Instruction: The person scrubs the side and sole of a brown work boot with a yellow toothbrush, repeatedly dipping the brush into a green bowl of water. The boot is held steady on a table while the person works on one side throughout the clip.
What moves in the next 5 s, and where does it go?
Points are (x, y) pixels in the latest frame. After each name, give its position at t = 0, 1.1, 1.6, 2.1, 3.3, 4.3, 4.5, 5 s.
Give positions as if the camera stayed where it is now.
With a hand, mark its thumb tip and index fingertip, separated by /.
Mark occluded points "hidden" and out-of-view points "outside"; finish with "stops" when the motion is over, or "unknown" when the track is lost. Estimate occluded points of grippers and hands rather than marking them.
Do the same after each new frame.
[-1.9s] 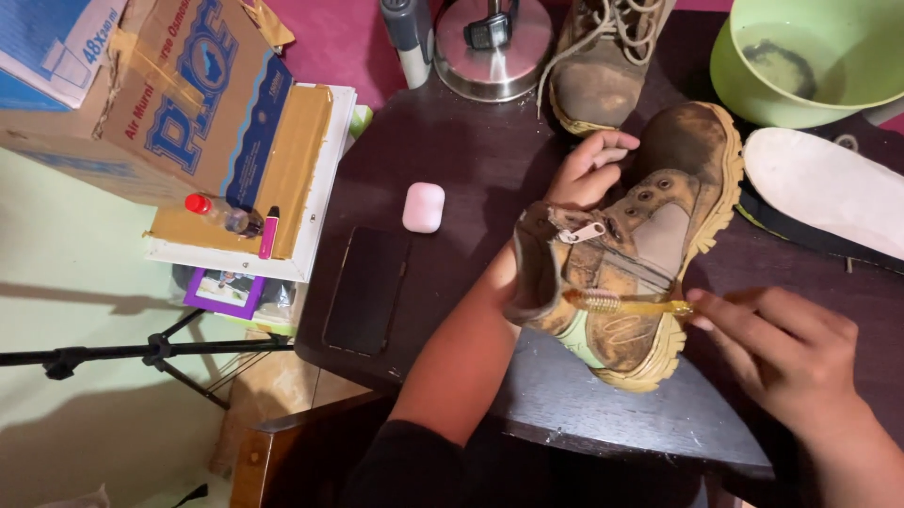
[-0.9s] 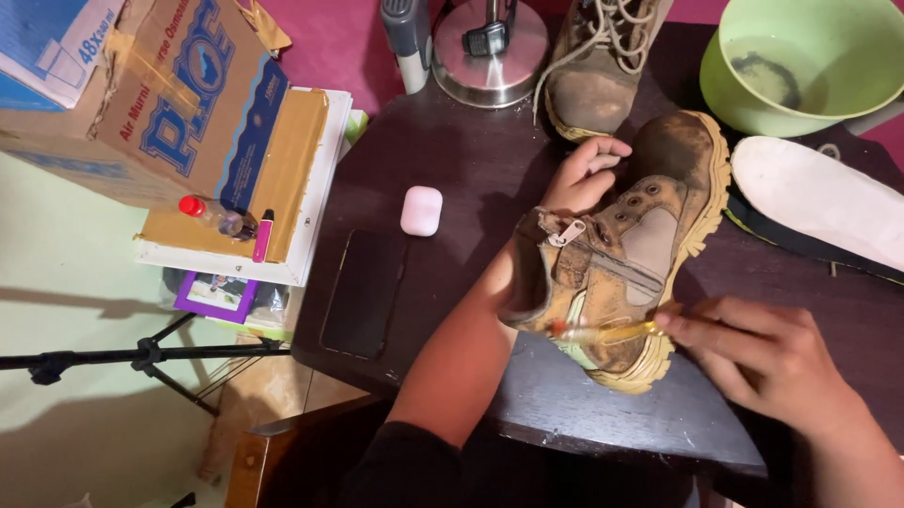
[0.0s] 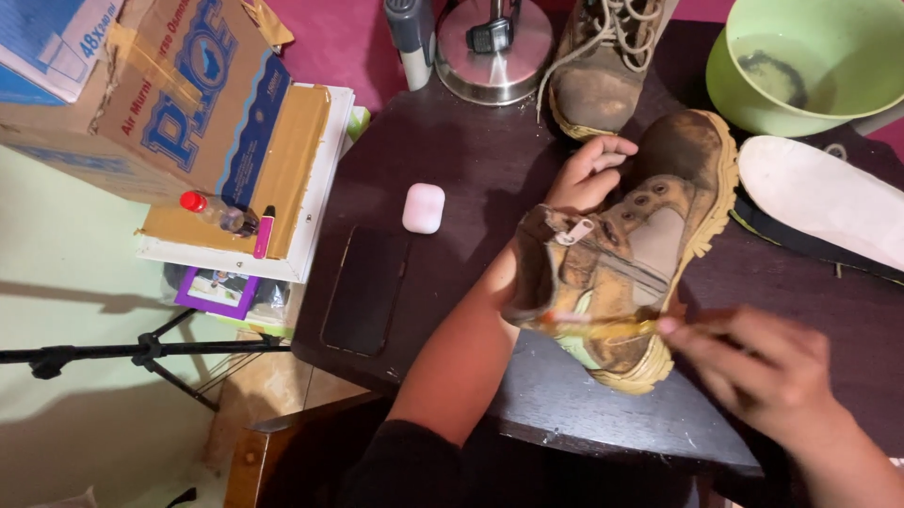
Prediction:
yellow toothbrush: (621, 329) (691, 270) (646, 306) (684, 280) (679, 308) (844, 54) outside (710, 287)
right hand: (681, 343)/(668, 327) (764, 270)/(751, 268) (704, 298)/(692, 297) (736, 272)/(727, 275) (713, 298)/(714, 290) outside outside (734, 278)/(748, 270)

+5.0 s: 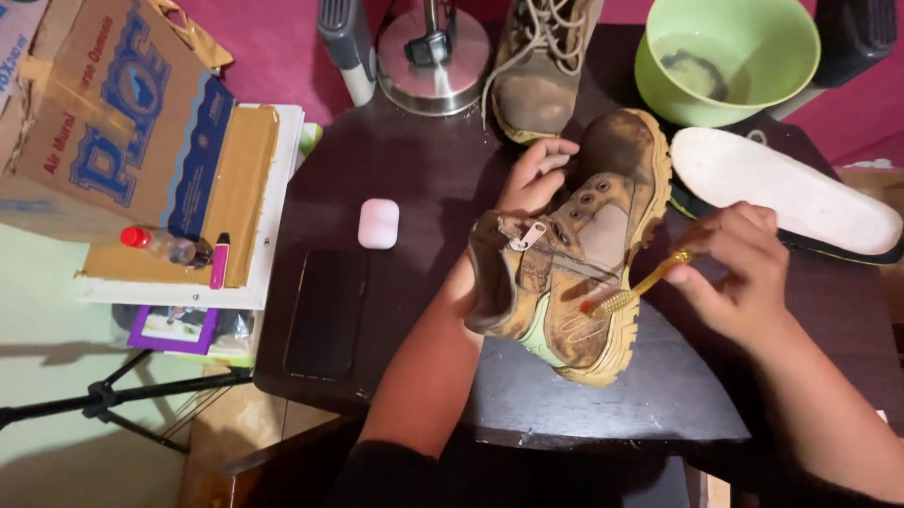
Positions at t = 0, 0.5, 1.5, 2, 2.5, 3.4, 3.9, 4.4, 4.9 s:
yellow toothbrush: (650, 279) (615, 324) (623, 263) (662, 278) (646, 300) (630, 291) (618, 296) (635, 292) (646, 289)
right hand: (668, 270)/(682, 260) (631, 329)/(647, 296) (661, 262)/(663, 246) (699, 272)/(705, 264) (681, 288)/(677, 273) (656, 297)/(655, 282) (658, 298)/(647, 287) (678, 293)/(665, 280) (694, 283)/(683, 269)

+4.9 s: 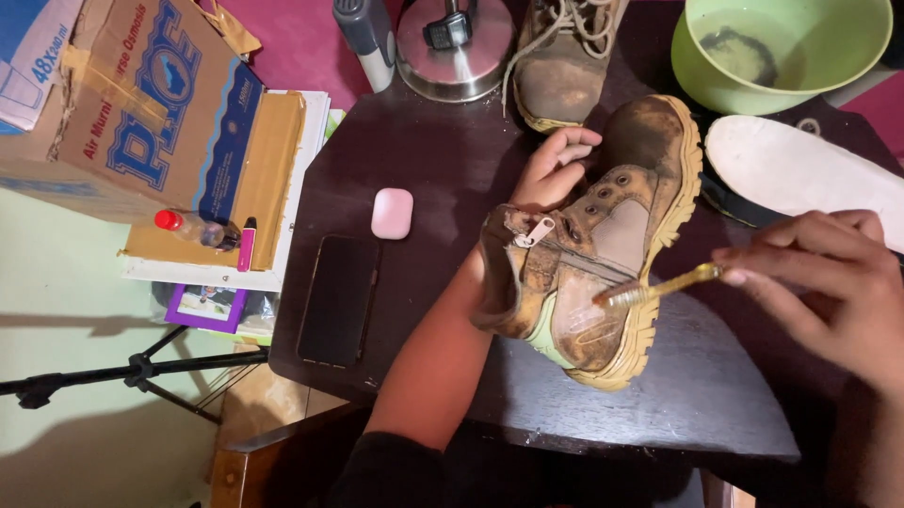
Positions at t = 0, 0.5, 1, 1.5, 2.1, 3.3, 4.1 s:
yellow toothbrush: (672, 284) (685, 314) (650, 284) (646, 259) (655, 296) (682, 308) (637, 320)
right hand: (728, 279)/(715, 264) (741, 303)/(715, 282) (704, 278)/(696, 265) (700, 268)/(695, 259) (716, 315)/(698, 290) (744, 321)/(717, 292) (687, 325)/(668, 309)

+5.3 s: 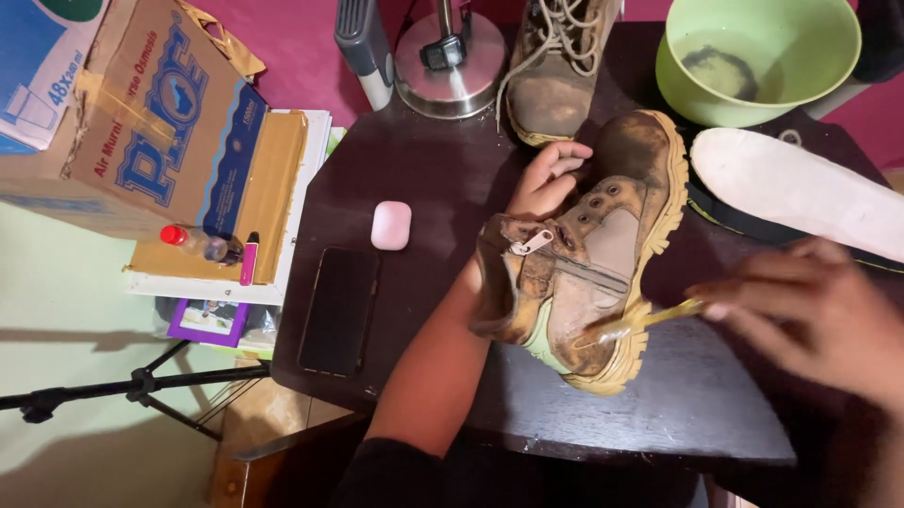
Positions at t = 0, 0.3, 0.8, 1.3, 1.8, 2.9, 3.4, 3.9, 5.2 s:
yellow toothbrush: (655, 317) (658, 329) (680, 306) (664, 298) (688, 295) (647, 332) (639, 325) (642, 291) (681, 311)
right hand: (716, 320)/(693, 300) (710, 326)/(700, 323) (732, 299)/(711, 282) (722, 286)/(706, 282) (744, 292)/(726, 272) (682, 337)/(676, 333) (665, 326)/(660, 325) (681, 289)/(677, 282) (721, 301)/(714, 292)

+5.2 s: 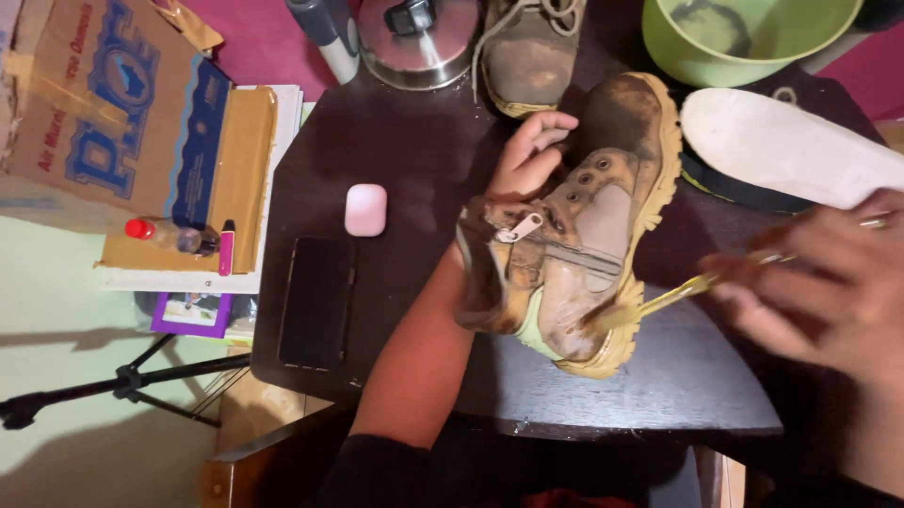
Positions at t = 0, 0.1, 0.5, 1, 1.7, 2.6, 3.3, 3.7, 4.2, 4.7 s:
yellow toothbrush: (672, 295) (658, 299) (628, 325) (660, 285) (639, 329) (638, 310) (652, 314) (672, 291) (632, 305) (632, 303)
right hand: (714, 284)/(707, 274) (694, 289)/(684, 281) (658, 315)/(646, 309) (707, 266)/(693, 255) (676, 317)/(669, 320) (670, 310)/(663, 295) (653, 320)/(691, 288) (693, 291)/(737, 254) (635, 310)/(676, 284) (640, 305)/(685, 286)

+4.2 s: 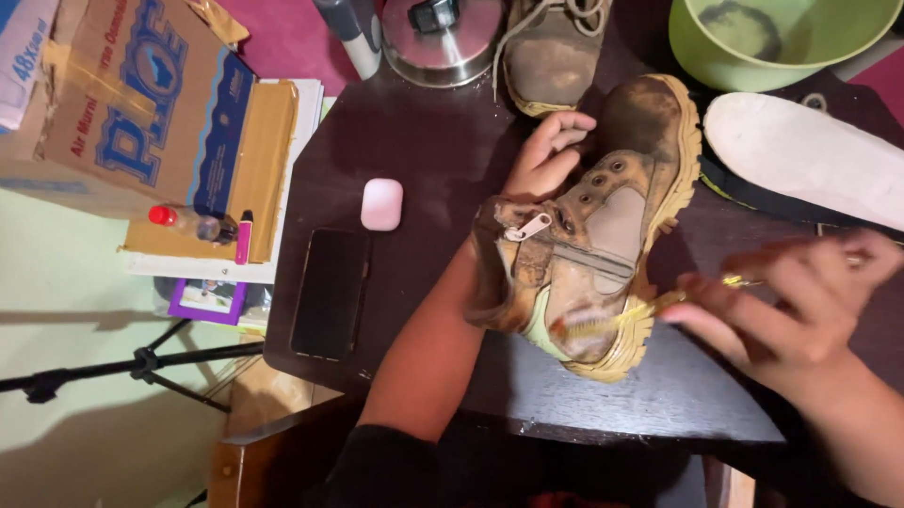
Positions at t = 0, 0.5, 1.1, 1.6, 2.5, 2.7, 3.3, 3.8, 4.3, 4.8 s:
yellow toothbrush: (647, 309) (647, 307) (652, 311) (641, 323) (632, 327) (661, 301) (642, 318) (660, 320) (693, 251) (684, 279)
right hand: (649, 314)/(693, 289) (655, 310)/(702, 292) (689, 314)/(682, 293) (661, 342)/(674, 316) (652, 323)/(672, 307) (684, 295)/(705, 283) (662, 315)/(671, 291) (688, 317)/(691, 300) (727, 241)/(732, 228) (723, 277)/(717, 259)

